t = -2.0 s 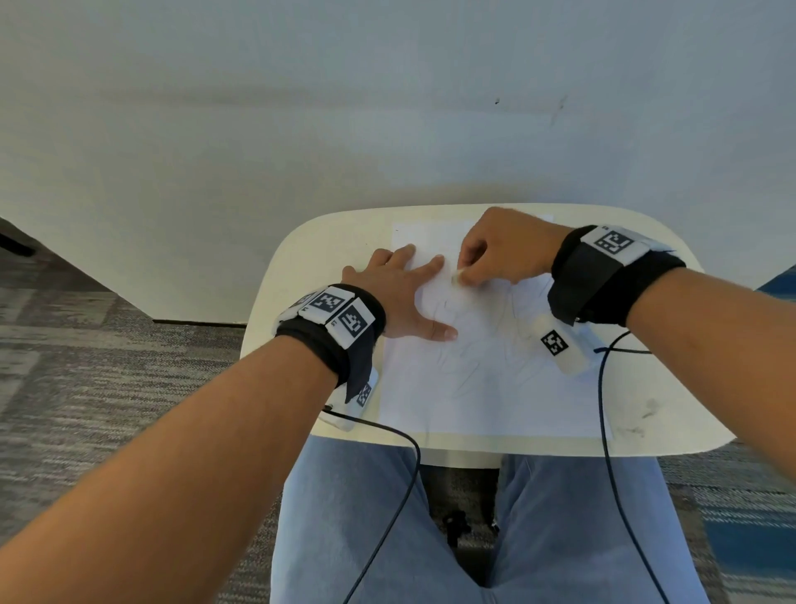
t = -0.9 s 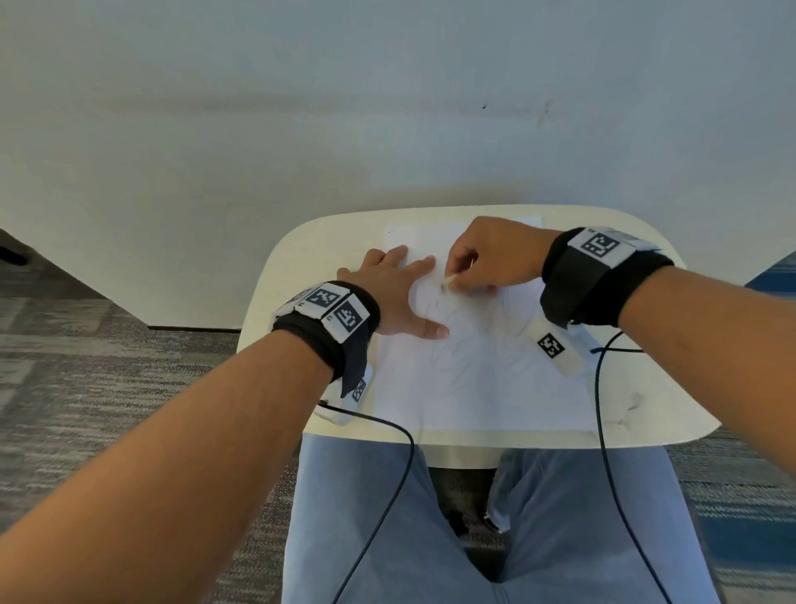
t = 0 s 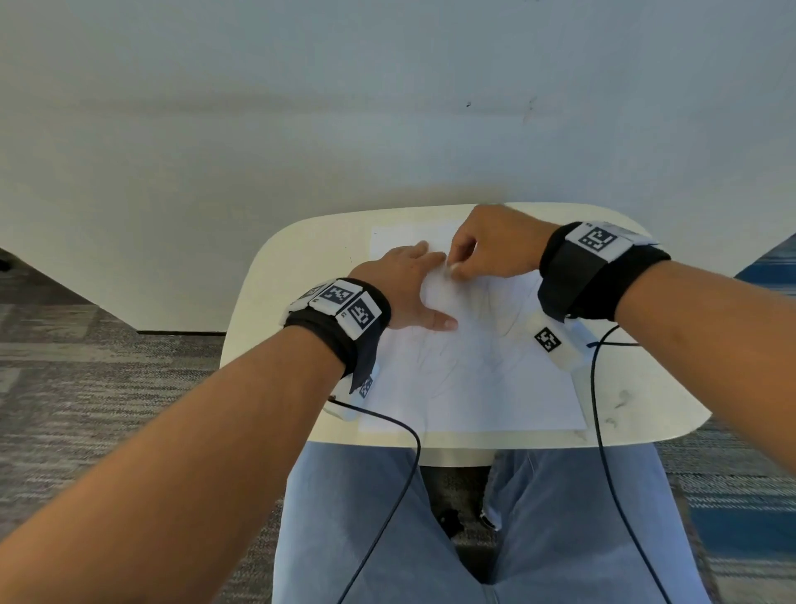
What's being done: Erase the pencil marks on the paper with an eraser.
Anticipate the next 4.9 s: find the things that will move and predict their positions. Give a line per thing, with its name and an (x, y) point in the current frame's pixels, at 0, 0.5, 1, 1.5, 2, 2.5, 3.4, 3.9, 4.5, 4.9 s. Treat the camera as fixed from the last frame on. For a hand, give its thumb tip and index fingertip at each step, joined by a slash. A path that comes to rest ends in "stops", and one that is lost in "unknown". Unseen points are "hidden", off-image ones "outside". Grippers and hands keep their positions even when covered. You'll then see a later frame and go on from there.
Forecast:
small white eraser: (449, 270) (450, 293) (465, 268) (481, 262) (478, 286) (458, 286) (495, 239) stops
left hand: (456, 325)/(443, 256) (464, 328)/(449, 249) (461, 327)/(448, 248) (461, 327)/(448, 248) (461, 327)/(449, 248) (462, 328)/(450, 249) (509, 341)/(501, 262) (460, 323)/(399, 263) (469, 308)/(391, 255) (503, 315)/(435, 251)
right hand: (450, 275)/(453, 276) (452, 293)/(455, 294) (464, 270)/(472, 272) (476, 266)/(487, 267) (477, 285)/(486, 286) (458, 287)/(462, 287) (497, 239)/(506, 247) stops

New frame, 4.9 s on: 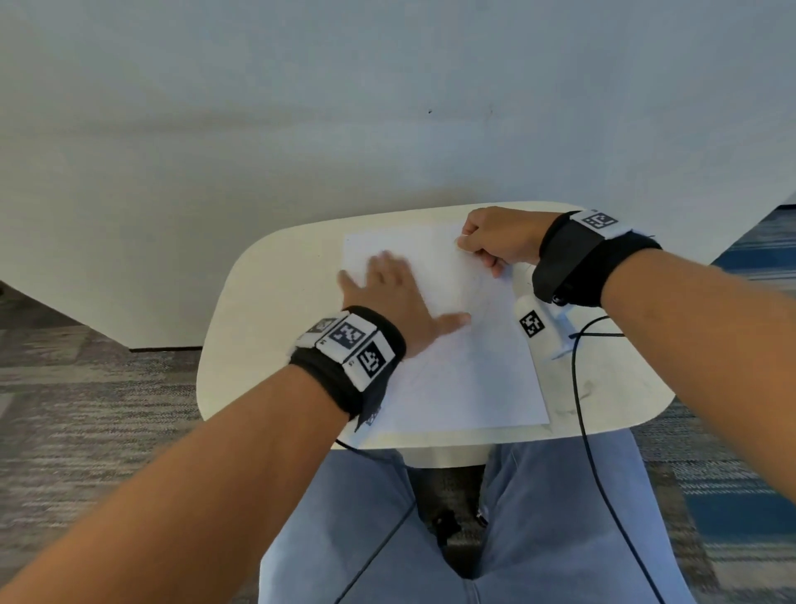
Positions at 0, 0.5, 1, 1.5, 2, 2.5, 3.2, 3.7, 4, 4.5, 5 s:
small white eraser: (460, 242) (461, 242) (471, 255) (473, 286) (475, 265) (476, 262) (467, 241) (462, 241) (392, 288) (381, 319) (396, 290)
left hand: (468, 314)/(404, 255) (435, 326)/(372, 272) (489, 330)/(451, 257) (487, 332)/(461, 252) (488, 332)/(462, 252) (487, 334)/(461, 252) (472, 347)/(419, 278) (380, 330)/(322, 271) (397, 346)/(378, 271) (407, 355)/(381, 275) (406, 355)/(386, 272)
right hand: (460, 242)/(468, 248) (462, 241)/(468, 247) (468, 257)/(476, 259) (472, 287)/(475, 286) (473, 267)/(473, 268) (475, 265)/(477, 266) (464, 237)/(472, 241) (463, 238)/(464, 246) (389, 289)/(393, 288) (383, 318)/(388, 321) (395, 289)/(401, 291)

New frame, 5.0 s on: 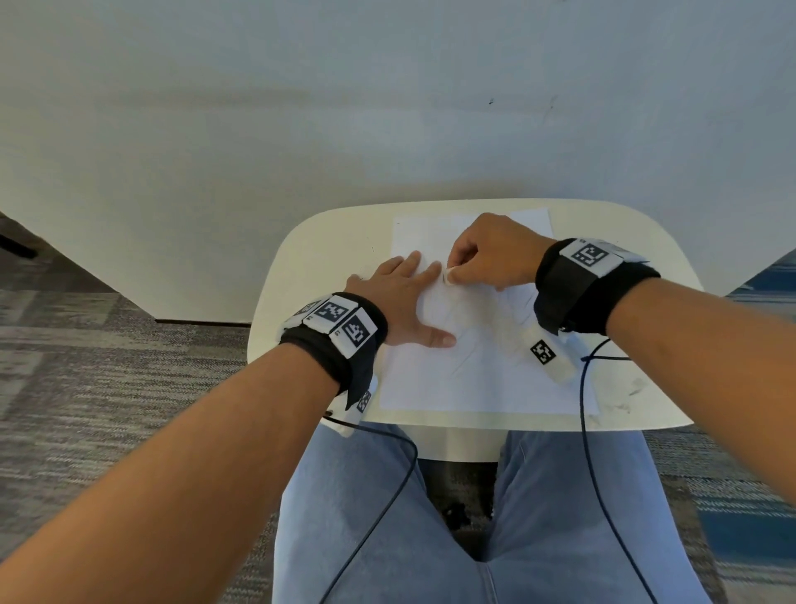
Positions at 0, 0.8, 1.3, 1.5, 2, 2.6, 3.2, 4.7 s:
small white eraser: (448, 275) (447, 297) (454, 304) (463, 281) (472, 283) (469, 289) (485, 280) (511, 274)
left hand: (454, 340)/(437, 258) (454, 341)/(437, 259) (454, 341)/(437, 260) (455, 341)/(439, 261) (467, 333)/(442, 267) (473, 335)/(454, 276) (484, 327)/(458, 269) (499, 337)/(495, 255)
right hand: (448, 275)/(452, 277) (448, 295)/(453, 298) (454, 303)/(459, 305) (462, 278)/(468, 284) (473, 283)/(478, 287) (469, 287)/(476, 291) (485, 279)/(493, 284) (508, 277)/(515, 279)

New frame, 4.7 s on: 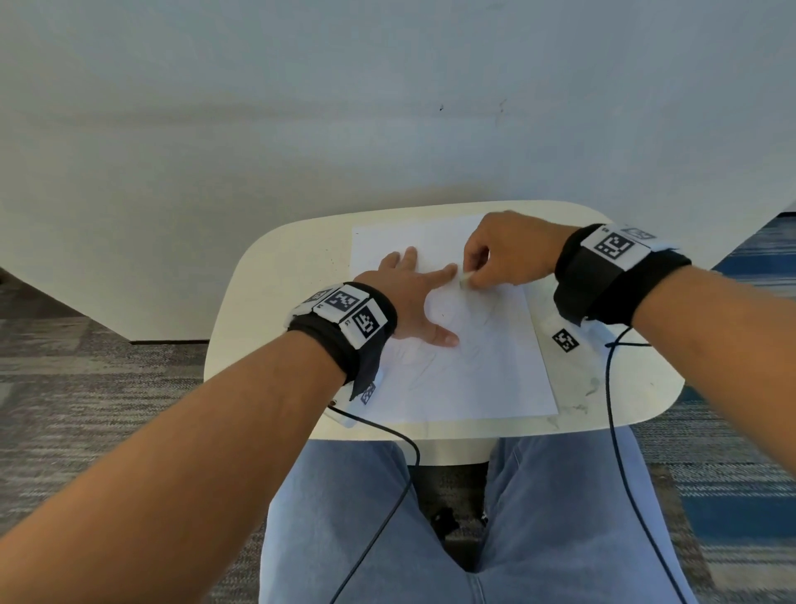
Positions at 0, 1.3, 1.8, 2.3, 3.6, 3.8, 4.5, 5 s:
small white eraser: (468, 279) (487, 289) (496, 284) (480, 288) (470, 252) stops
left hand: (459, 344)/(453, 261) (468, 341)/(455, 260) (468, 339)/(456, 260) (468, 341)/(456, 260) (419, 339)/(346, 282) (436, 377)/(393, 301) (451, 318)/(392, 257) (443, 372)/(407, 296)
right hand: (464, 283)/(472, 284) (485, 289)/(494, 292) (494, 285)/(505, 286) (478, 289)/(487, 293) (473, 256)/(481, 260) stops

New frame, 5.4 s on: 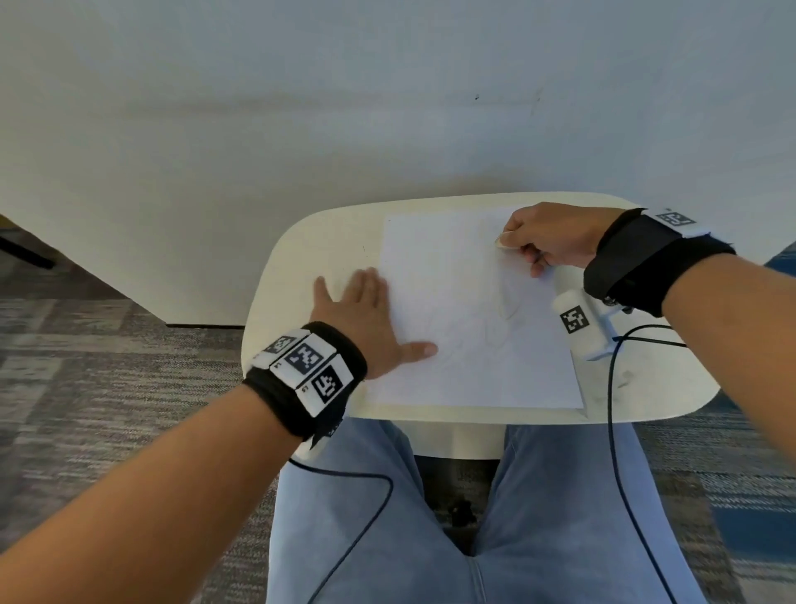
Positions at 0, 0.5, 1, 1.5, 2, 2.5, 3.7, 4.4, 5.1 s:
small white eraser: (501, 243) (421, 293) (418, 320) (427, 313) (438, 293) (445, 292) (464, 285) (467, 313) (484, 289)
left hand: (435, 347)/(387, 275) (434, 357)/(424, 277) (438, 360)/(426, 273) (442, 364)/(424, 271) (441, 362)/(430, 273) (441, 362)/(429, 272) (450, 346)/(437, 274) (470, 345)/(451, 288) (487, 337)/(457, 284)
right hand: (502, 243)/(508, 249) (422, 294)/(427, 296) (418, 318)/(422, 318) (427, 314)/(432, 316) (437, 293)/(444, 295) (442, 296)/(449, 298) (460, 281)/(468, 284) (467, 314)/(475, 315) (482, 290)/(491, 291)

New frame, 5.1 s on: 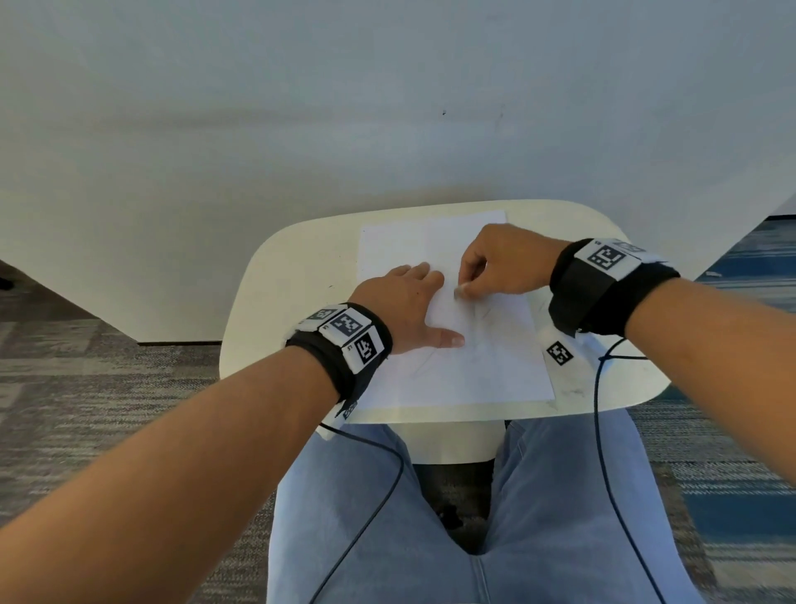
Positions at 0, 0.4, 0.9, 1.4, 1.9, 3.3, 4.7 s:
small white eraser: (458, 293) (462, 288) (470, 298) (475, 311) (494, 285) (480, 294) (480, 257)
left hand: (462, 339)/(433, 289) (466, 342)/(455, 276) (479, 343)/(452, 288) (483, 341)/(465, 264) (482, 342)/(473, 266) (487, 346)/(475, 267) (514, 366)/(468, 292)
right hand: (456, 294)/(465, 294) (461, 289)/(467, 291) (469, 300)/(475, 301) (473, 313)/(479, 311) (490, 288)/(500, 289) (478, 296)/(485, 297) (479, 259)/(487, 268)

